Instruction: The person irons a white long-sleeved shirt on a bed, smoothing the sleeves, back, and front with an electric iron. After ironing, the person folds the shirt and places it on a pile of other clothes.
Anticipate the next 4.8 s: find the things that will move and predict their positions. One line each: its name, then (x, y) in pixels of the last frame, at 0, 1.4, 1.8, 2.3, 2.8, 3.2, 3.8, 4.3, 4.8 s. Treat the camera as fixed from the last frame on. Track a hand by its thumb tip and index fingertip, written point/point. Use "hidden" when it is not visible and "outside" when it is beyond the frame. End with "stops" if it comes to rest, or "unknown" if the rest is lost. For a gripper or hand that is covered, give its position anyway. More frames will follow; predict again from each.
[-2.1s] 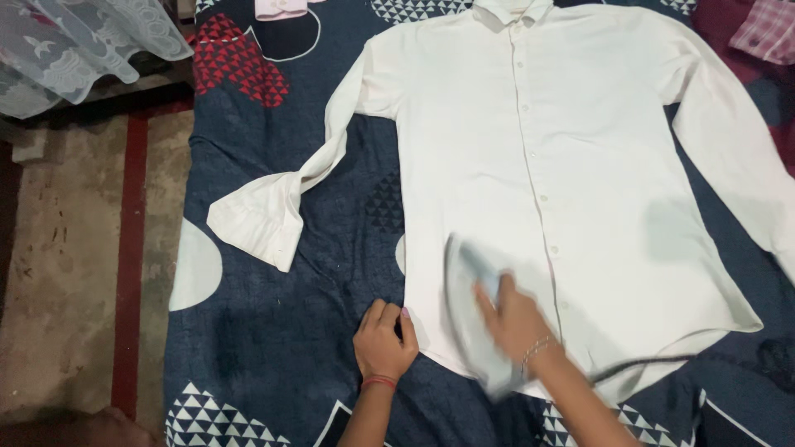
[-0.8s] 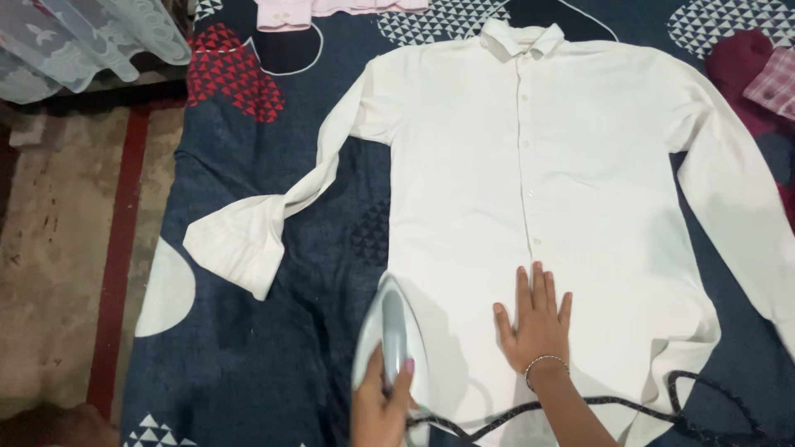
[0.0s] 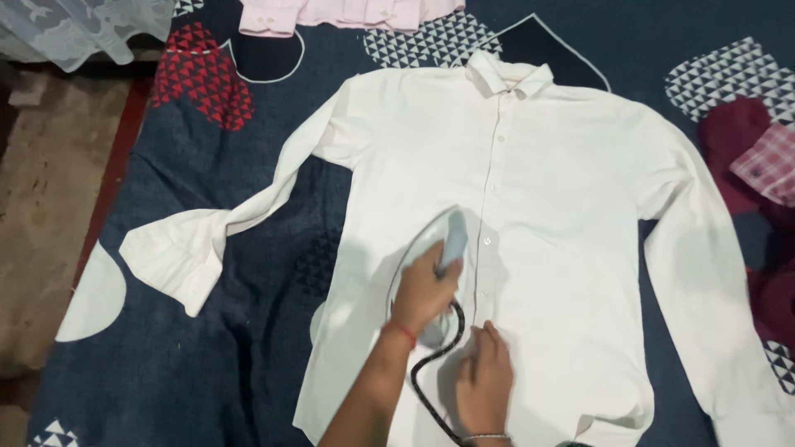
white and grey electric iron: (435, 273) (415, 260) (451, 205) (457, 153) (411, 163) (380, 178) (480, 144) (528, 256) (559, 248)
left hand: (457, 266)/(450, 251) (423, 252)/(419, 240) (466, 178)/(465, 170) (474, 136)/(466, 133) (424, 152)/(419, 147) (388, 176)/(371, 167) (495, 130)/(484, 120) (551, 248)/(535, 230) (576, 231)/(560, 225)
right hand: (470, 359)/(477, 329) (487, 249)/(497, 218) (501, 234)/(503, 212) (503, 202)/(517, 171) (506, 206)/(518, 174) (511, 207)/(524, 176) (560, 233)/(578, 199) (576, 221)/(579, 194) (585, 206)/(596, 178)

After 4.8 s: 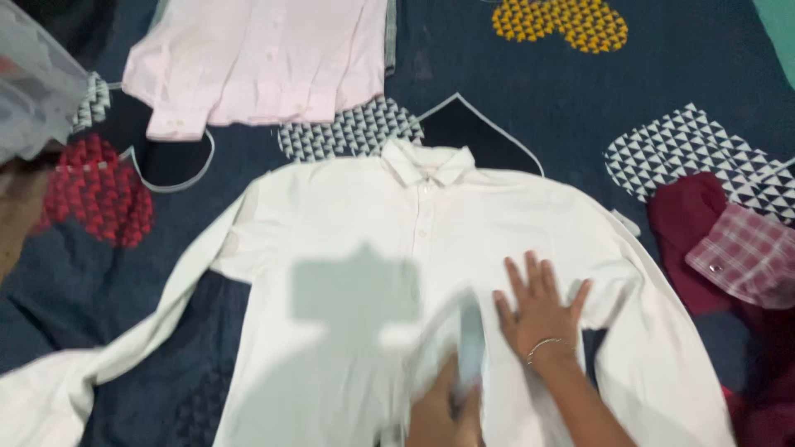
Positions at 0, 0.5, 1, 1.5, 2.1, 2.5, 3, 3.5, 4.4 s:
white and grey electric iron: (452, 370) (469, 245) (477, 195) (499, 357) (479, 419) outside outside outside outside
left hand: (467, 350)/(458, 333) (493, 238)/(475, 224) (498, 182)/(491, 178) (504, 377)/(488, 343) (489, 371)/(470, 343) outside/(509, 433) (582, 417)/(555, 386) outside outside
right hand: (499, 295)/(510, 259) (527, 202)/(529, 177) (531, 237)/(535, 204) (545, 295)/(550, 264) (543, 301)/(545, 268) (576, 446)/(593, 405) outside outside outside

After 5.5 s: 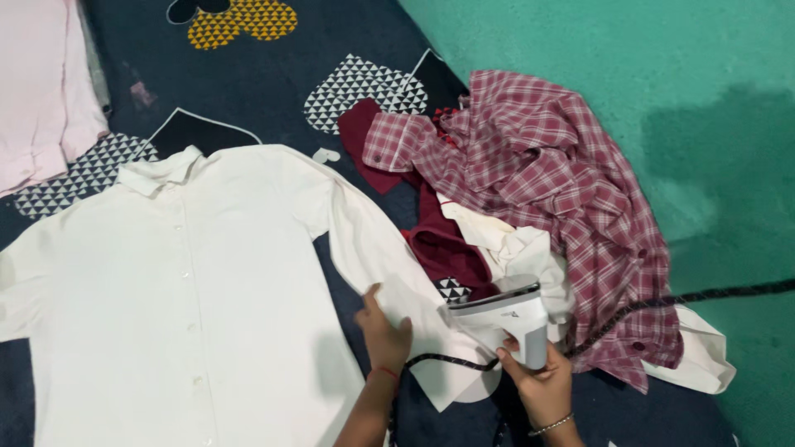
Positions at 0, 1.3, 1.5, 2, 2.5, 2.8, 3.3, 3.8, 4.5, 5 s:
white and grey electric iron: (507, 318) (466, 297) stops
white long-sleeved shirt: (193, 329) (210, 340) (223, 332) (232, 318) (229, 335) (223, 336) (215, 350) (214, 367) (196, 332) (160, 337)
left hand: (406, 319)/(380, 284) (293, 333)/(300, 308) (303, 347)/(316, 330) (253, 376)/(275, 369) (263, 409)/(274, 401) outside/(285, 432) outside outside outside outside
right hand: (501, 354)/(511, 344) (388, 347)/(399, 354) (321, 334)/(323, 324) (292, 352)/(313, 358) (296, 397)/(296, 406) (301, 435)/(317, 430) outside/(351, 418) outside/(321, 399) (129, 408)/(145, 370) (88, 400)/(111, 416)

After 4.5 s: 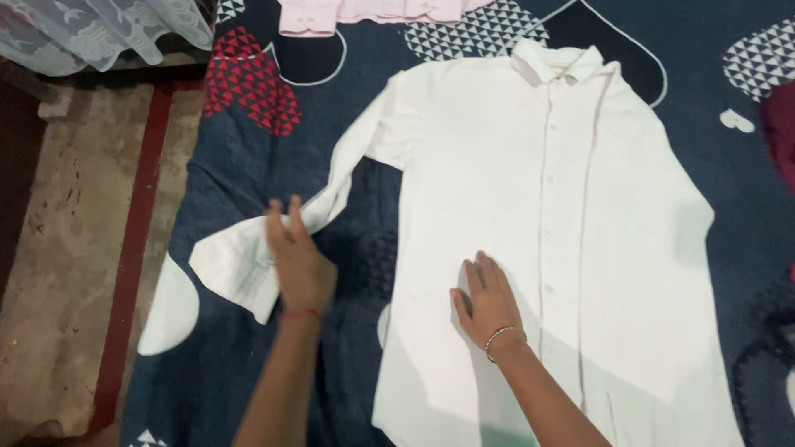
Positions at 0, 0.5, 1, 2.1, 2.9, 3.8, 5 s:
white long-sleeved shirt: (548, 255) (535, 247) (545, 250) (542, 233) (548, 241) (548, 241) (538, 236)
left hand: (307, 250)/(300, 211) (274, 243)/(254, 212) (414, 332)/(407, 315) (443, 310)/(427, 284) (511, 113)/(498, 78) (465, 320)/(449, 281) outside
right hand: (459, 288)/(473, 260) (437, 265)/(425, 281) (435, 289)/(432, 302) (523, 329)/(539, 320) (449, 263)/(464, 220) (474, 276)/(480, 230) outside/(541, 445)

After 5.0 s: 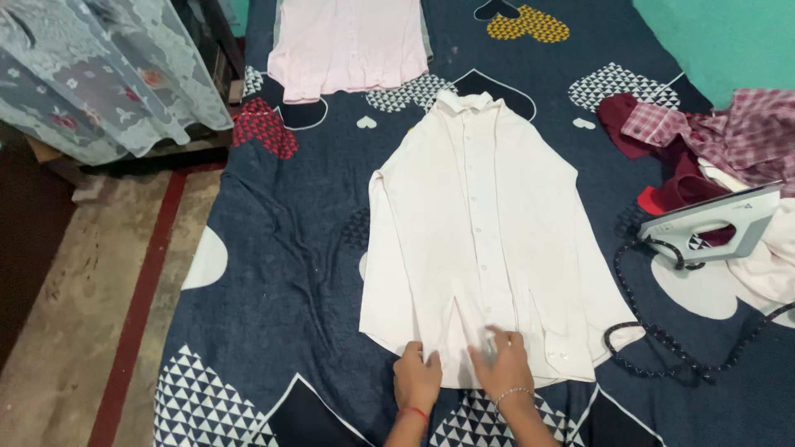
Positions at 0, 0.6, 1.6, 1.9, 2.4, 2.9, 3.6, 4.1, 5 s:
white and grey electric iron: (714, 226) (714, 226) (562, 197) (543, 184) (541, 176) (544, 179) (565, 233) (526, 231) (605, 352)
left hand: (437, 355)/(426, 351) (518, 302)/(511, 291) (530, 222)/(518, 199) (524, 220)/(510, 201) (519, 221)/(506, 195) (518, 224)/(517, 199) (523, 255)/(507, 232) (523, 265)/(499, 235) (543, 309)/(520, 269)
right hand: (471, 353)/(488, 333) (683, 289)/(714, 279) (565, 162)/(580, 175) (536, 149)/(551, 162) (529, 142)/(546, 151) (544, 149)/(557, 165) (563, 201)/(578, 212) (520, 203)/(534, 215) (602, 325)/(624, 335)

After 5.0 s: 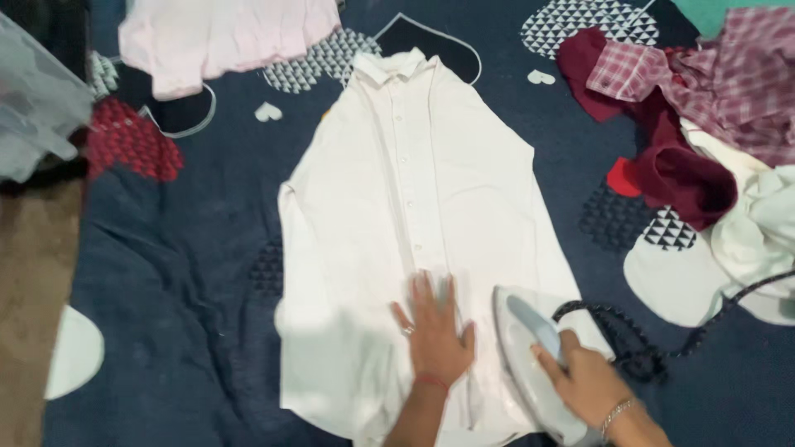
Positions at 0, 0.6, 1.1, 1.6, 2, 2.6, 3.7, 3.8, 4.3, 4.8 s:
white and grey electric iron: (542, 363) (537, 404) (384, 368) (340, 310) (332, 177) (347, 162) (347, 247) (358, 248) (335, 281) (320, 256)
left hand: (472, 326)/(446, 280) outside/(460, 419) (331, 345)/(310, 320) (292, 256)/(288, 244) (297, 174)/(295, 148) (288, 175)/(286, 146) (287, 173)/(292, 151) (289, 174)/(292, 152) (282, 247)/(283, 215) (281, 286)/(278, 254)
right hand: (533, 347)/(560, 350) (518, 371)/(542, 378) (367, 337)/(397, 338) (329, 298)/(358, 292) (323, 160)/(347, 175) (337, 144)/(364, 162) (340, 244)/(371, 244) (352, 242)/(382, 245) (330, 277)/(358, 289) (307, 233)/(332, 245)

